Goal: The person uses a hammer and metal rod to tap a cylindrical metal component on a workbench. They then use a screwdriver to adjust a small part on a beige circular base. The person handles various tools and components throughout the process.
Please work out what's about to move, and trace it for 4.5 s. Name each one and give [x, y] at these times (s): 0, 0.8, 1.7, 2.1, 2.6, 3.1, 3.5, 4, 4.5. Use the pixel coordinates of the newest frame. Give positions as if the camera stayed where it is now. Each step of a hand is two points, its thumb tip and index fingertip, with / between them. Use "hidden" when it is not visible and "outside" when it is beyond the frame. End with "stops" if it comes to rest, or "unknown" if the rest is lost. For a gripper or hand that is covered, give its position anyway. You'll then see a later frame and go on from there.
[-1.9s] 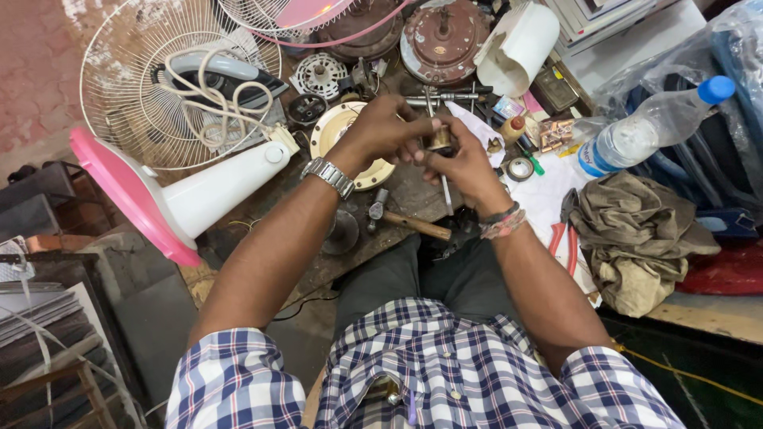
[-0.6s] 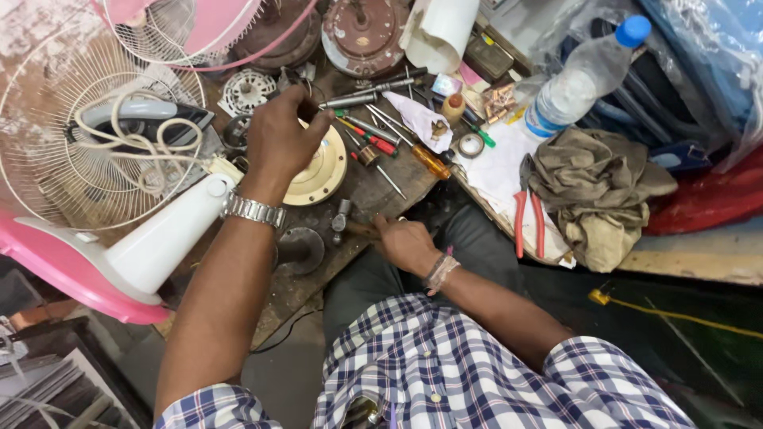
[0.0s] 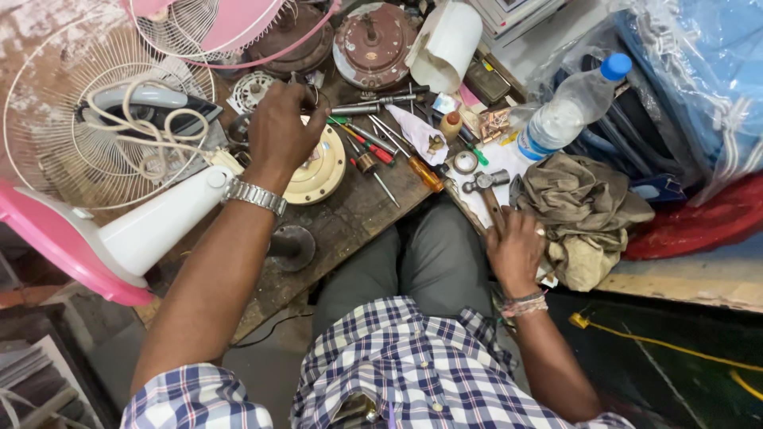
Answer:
wooden-handled hammer: [494, 209] [512, 204] [473, 223] stops
flanged metal pipe stand: [286, 248] [286, 248] [286, 248] [286, 248] [286, 248] [312, 278] [320, 268] [329, 258] [317, 245]
left hand: [324, 107]/[307, 107] [317, 109]/[305, 105] [163, 133]/[182, 144] [211, 261]/[208, 251] [273, 270]/[224, 252] [302, 278]/[285, 281] [316, 278]/[298, 268] [332, 283]/[327, 261] [326, 255]/[308, 238]
right hand: [489, 231]/[504, 210] [501, 248]/[511, 225] [328, 266]/[327, 254] [333, 237]/[330, 206] [334, 239]/[328, 212] [333, 243]/[328, 226] [332, 244]/[328, 229] [342, 248]/[333, 228] [337, 241]/[329, 223]

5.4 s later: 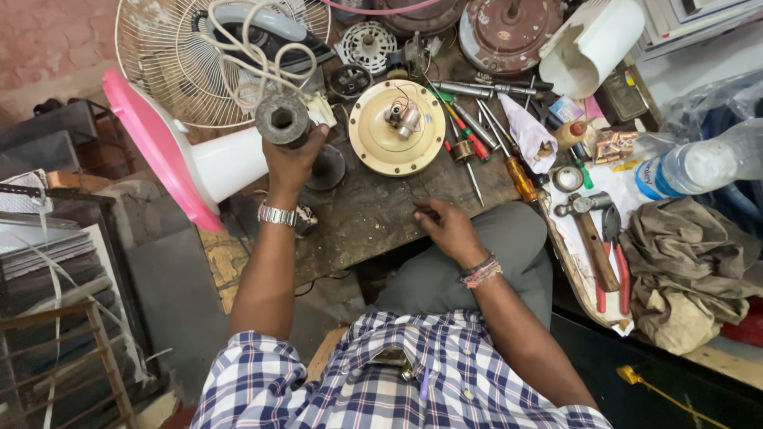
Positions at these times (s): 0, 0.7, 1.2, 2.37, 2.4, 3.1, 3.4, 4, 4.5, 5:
left hand: [324, 131]/[308, 127] [318, 149]/[283, 134] [389, 213]/[383, 218] [394, 223]/[382, 223] [394, 222]/[383, 218] [384, 173]/[384, 177] [367, 159]/[369, 163] [368, 156]/[373, 164] [385, 166]/[394, 172] [392, 167]/[395, 173]
right hand: [419, 219]/[418, 205] [421, 216]/[419, 203] [415, 218]/[426, 223] [418, 218]/[428, 223] [417, 218]/[428, 226] [426, 208]/[434, 184] [425, 206]/[431, 186] [424, 206]/[426, 193] stops

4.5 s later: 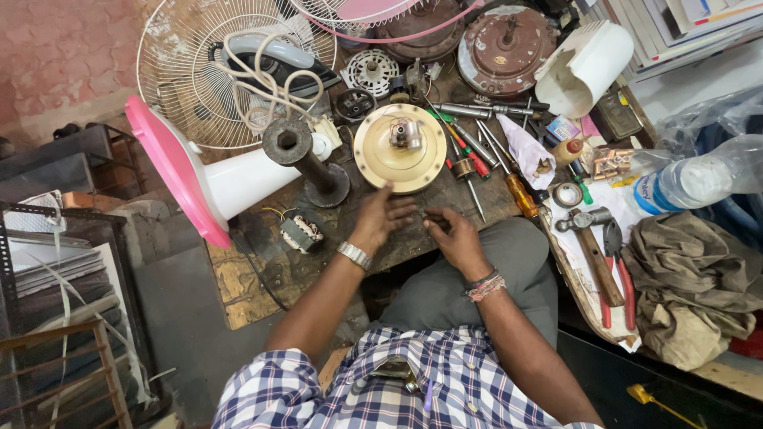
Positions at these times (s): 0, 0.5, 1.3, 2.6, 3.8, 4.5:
left hand: [389, 185]/[397, 190] [395, 185]/[398, 191] [401, 202]/[393, 203] [391, 204]/[391, 206] [402, 208]/[397, 207] [404, 208]/[399, 207]

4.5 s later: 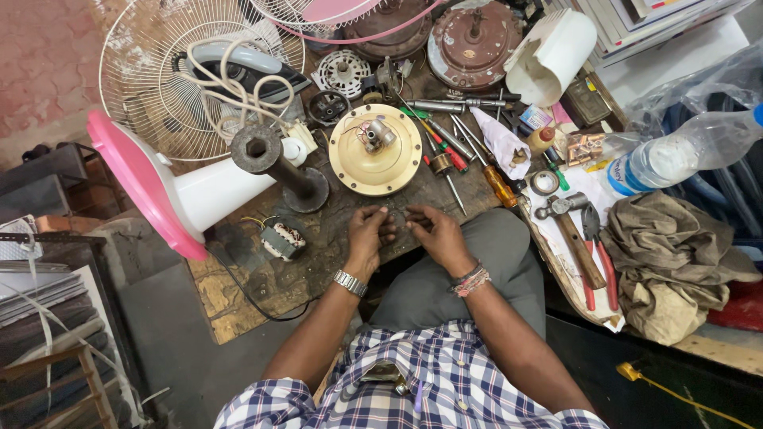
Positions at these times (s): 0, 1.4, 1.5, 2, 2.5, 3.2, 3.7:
left hand: [384, 209]/[379, 208] [351, 186]/[352, 187] [348, 185]/[351, 186] [350, 181]/[354, 188] [352, 180]/[356, 188] [351, 181]/[356, 190] [351, 195]/[355, 199]

